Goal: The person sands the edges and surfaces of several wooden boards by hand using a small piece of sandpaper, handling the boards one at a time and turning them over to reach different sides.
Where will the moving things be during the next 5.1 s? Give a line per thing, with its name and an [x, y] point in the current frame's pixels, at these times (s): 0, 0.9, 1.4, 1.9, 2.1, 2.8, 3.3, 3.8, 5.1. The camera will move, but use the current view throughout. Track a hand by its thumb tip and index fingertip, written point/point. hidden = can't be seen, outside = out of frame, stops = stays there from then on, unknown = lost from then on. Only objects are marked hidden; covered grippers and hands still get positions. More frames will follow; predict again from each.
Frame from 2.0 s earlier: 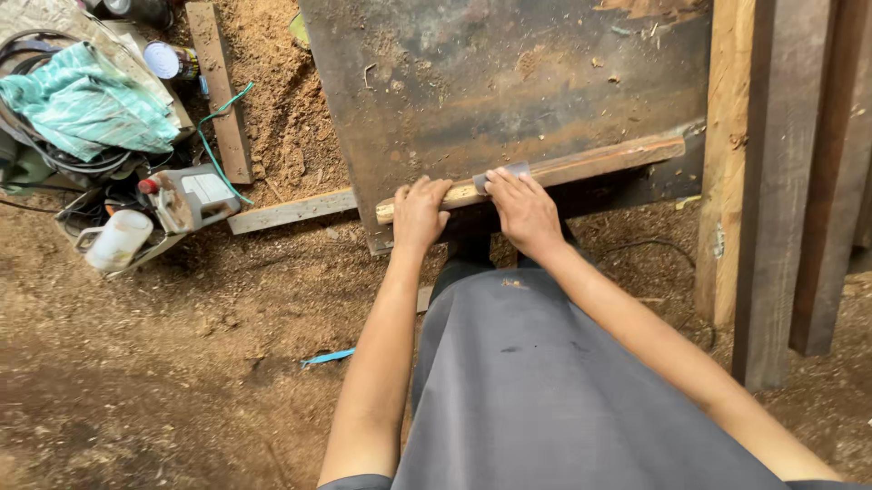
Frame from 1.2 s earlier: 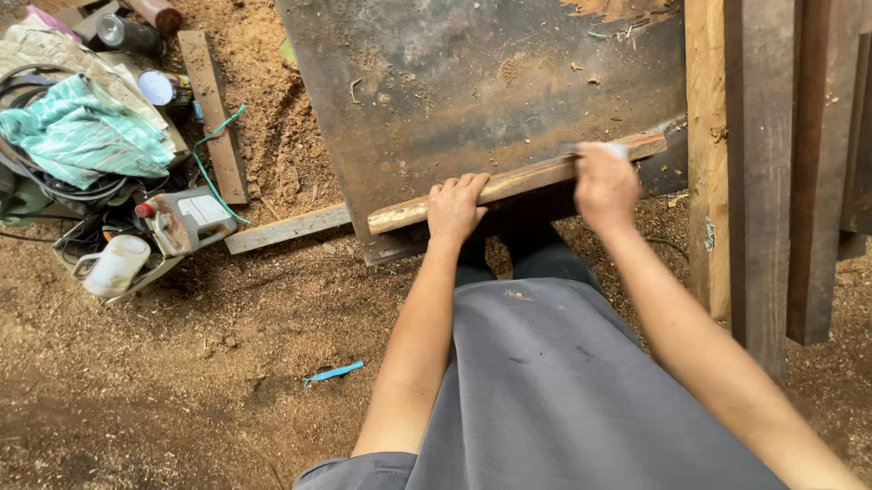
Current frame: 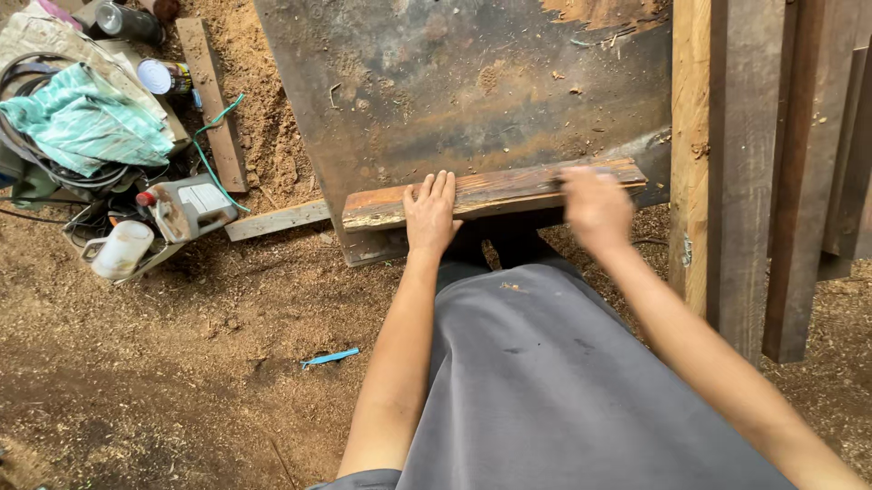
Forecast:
long brown wooden board with a stepped edge: [495, 192] [495, 181] [490, 183] [480, 181] [480, 187] [464, 183] stops
small gray piece of sandpaper: [580, 176] [608, 140] [583, 146] [515, 155] [426, 192] [424, 184] [390, 192] [391, 199] [422, 187]
left hand: [456, 223]/[449, 171] [481, 207]/[458, 178] [443, 201]/[415, 175] [434, 215]/[414, 183] [413, 217]/[386, 184] [381, 222]/[359, 198] stops
right hand: [575, 181]/[570, 175] [595, 150]/[587, 142] [567, 151]/[564, 142] [511, 161]/[516, 162] [425, 192]/[428, 187] [421, 185]/[422, 184] [387, 213]/[382, 200] [396, 220]/[388, 210] [420, 205]/[412, 196]

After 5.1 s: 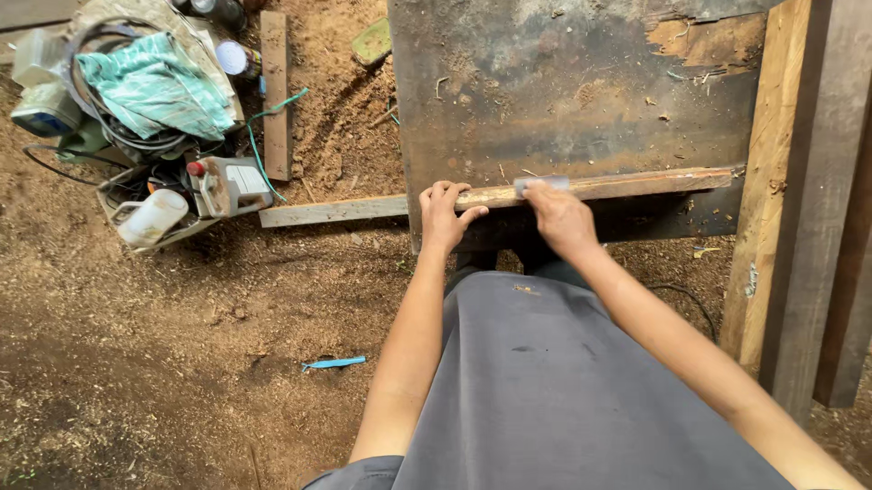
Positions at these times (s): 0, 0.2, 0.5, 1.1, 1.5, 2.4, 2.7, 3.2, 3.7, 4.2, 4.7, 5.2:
small gray piece of sandpaper: [541, 185] [565, 178] [530, 181] [522, 187] [532, 185] [518, 178] [566, 179] [518, 186] [540, 177] [513, 184] [523, 188] [558, 185]
left hand: [486, 212]/[468, 189] [486, 212]/[469, 188] [487, 212]/[471, 187] [484, 211]/[466, 185] [483, 210]/[465, 184] [485, 209]/[466, 184] [485, 207]/[466, 183] [489, 210]/[472, 185] [493, 212]/[474, 186] [491, 213]/[475, 189] [489, 215]/[473, 191] [466, 220]/[447, 179]
right hand: [536, 201]/[528, 192] [562, 198]/[554, 188] [527, 201]/[516, 190] [525, 210]/[507, 201] [536, 201]/[524, 194] [522, 199]/[507, 191] [567, 197]/[552, 192] [521, 207]/[504, 198] [538, 197]/[528, 191] [507, 201]/[500, 189] [524, 200]/[515, 187] [541, 192]/[534, 182]

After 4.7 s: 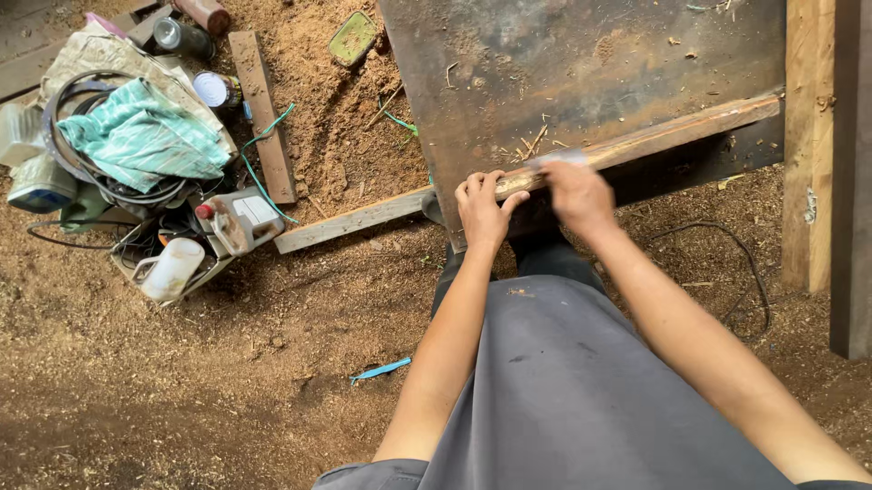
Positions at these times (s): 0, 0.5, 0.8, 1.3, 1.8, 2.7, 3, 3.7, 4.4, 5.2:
long brown wooden board with a stepped edge: [625, 150] [631, 149] [637, 143] [636, 138] [632, 136] [626, 141] [632, 143] [633, 140] [624, 135] [604, 137]
small gray piece of sandpaper: [559, 161] [597, 149] [531, 161] [559, 165] [540, 161] [550, 156] [499, 179] [666, 121] [634, 115] [757, 74]
left hand: [525, 196]/[501, 174] [500, 206]/[471, 167] [495, 204]/[475, 168] [494, 204]/[484, 176] [490, 203]/[481, 175] [485, 207]/[473, 179] [486, 199]/[476, 175] [549, 197]/[531, 148] [562, 177]/[562, 140] [565, 162]/[557, 134]
right hand: [561, 173]/[548, 162] [579, 161]/[568, 151] [528, 178]/[519, 172] [569, 177]/[562, 158] [549, 176]/[532, 163] [550, 171]/[540, 164] [498, 196]/[490, 186] [654, 132]/[650, 118] [633, 140]/[623, 131] [774, 87]/[765, 77]

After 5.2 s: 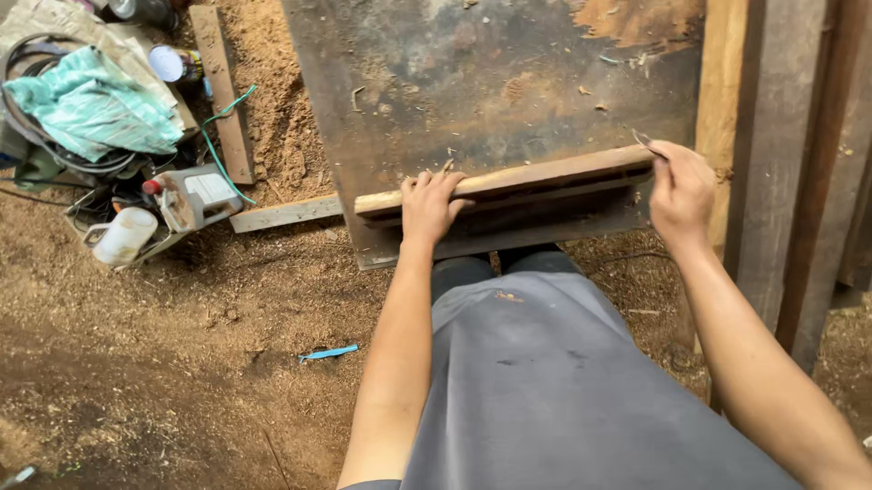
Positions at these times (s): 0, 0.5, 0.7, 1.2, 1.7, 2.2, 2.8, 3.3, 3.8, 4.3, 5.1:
long brown wooden board with a stepped edge: [507, 182] [511, 178] [510, 178] [510, 179] [514, 172] [529, 175] [516, 177] [520, 173] [507, 164] [522, 159] [513, 165]
small gray piece of sandpaper: [646, 143] [569, 174] [539, 175] [553, 179] [476, 189] [451, 202] [441, 200] [397, 240] [475, 174] [417, 193] [420, 196]
left hand: [467, 202]/[461, 174] [473, 197]/[461, 171] [473, 197]/[461, 171] [455, 210]/[462, 169] [447, 217]/[458, 163] [429, 206]/[455, 172] [405, 219]/[436, 170] [396, 226]/[426, 182] [433, 218]/[418, 168] [427, 226]/[405, 179] [437, 227]/[386, 179]
right hand: [660, 159]/[653, 147] [576, 173]/[570, 168] [551, 178]/[541, 170] [566, 180]/[558, 173] [492, 190]/[477, 183] [466, 200]/[450, 194] [455, 203]/[440, 195] [420, 237]/[404, 233] [483, 187]/[478, 181] [438, 197]/[428, 191] [430, 196]/[422, 188]

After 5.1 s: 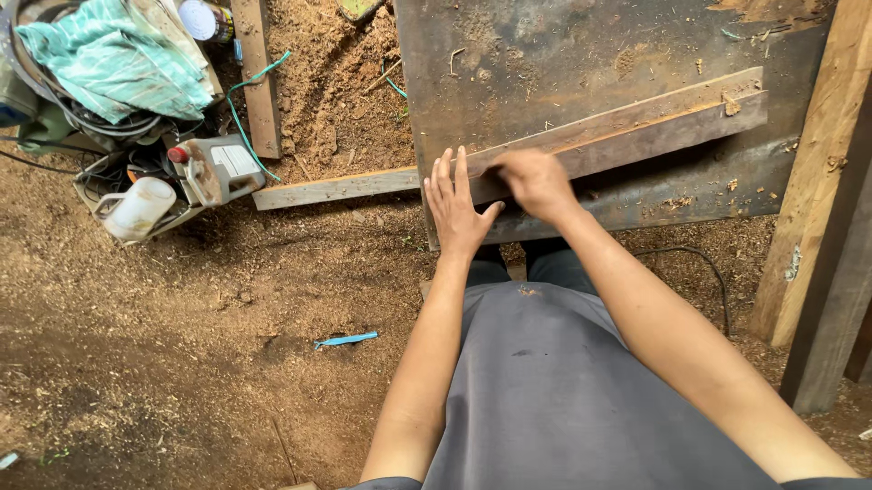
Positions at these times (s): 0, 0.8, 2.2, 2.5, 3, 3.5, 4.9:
long brown wooden board with a stepped edge: [604, 142] [607, 139] [582, 171] [581, 169] [582, 168] [587, 170] [594, 165]
small gray piece of sandpaper: [495, 170] [615, 130] [687, 133] [733, 127] [737, 143] [726, 122] [716, 126]
left hand: [503, 206]/[459, 149] [549, 197]/[546, 118] [593, 198]/[609, 158] [594, 198]/[611, 155] [596, 199]/[612, 157] [596, 202]/[610, 159] [585, 197]/[597, 156]
right hand: [506, 170]/[498, 161] [623, 128]/[618, 127] [704, 142]/[692, 138] [747, 134]/[734, 132] [734, 158]/[722, 154] [739, 131]/[725, 126] [730, 123]/[722, 115]

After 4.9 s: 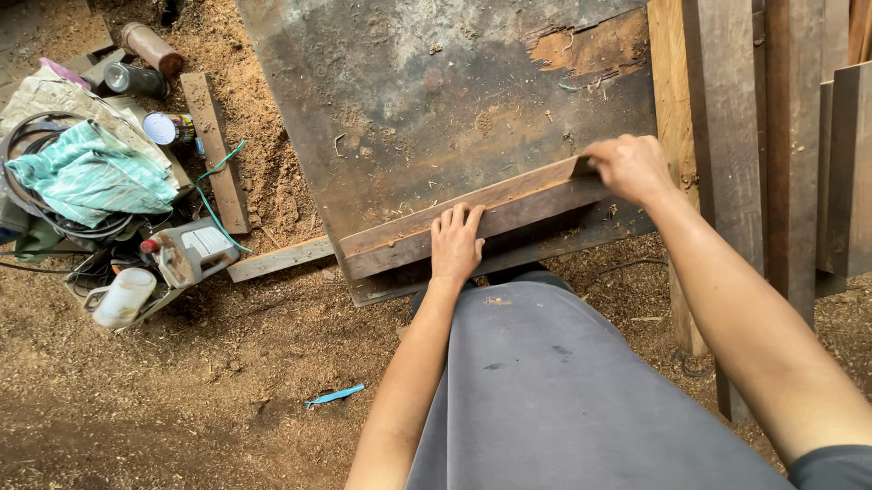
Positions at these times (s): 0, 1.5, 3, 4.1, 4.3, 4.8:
long brown wooden board with a stepped edge: [484, 214] [482, 215] [472, 209] [455, 220] [458, 226] [473, 224]
small gray piece of sandpaper: [585, 165] [545, 173] [476, 186] [428, 217] [472, 212] [426, 238]
left hand: [481, 243]/[480, 207] [483, 242]/[484, 207] [422, 276]/[412, 250] [385, 290]/[375, 266] [386, 289]/[377, 261] [391, 266]/[386, 245]
right hand: [594, 161]/[588, 154] [546, 166]/[540, 160] [474, 179]/[467, 171] [427, 212]/[422, 203] [472, 211]/[472, 203] [436, 243]/[428, 234]

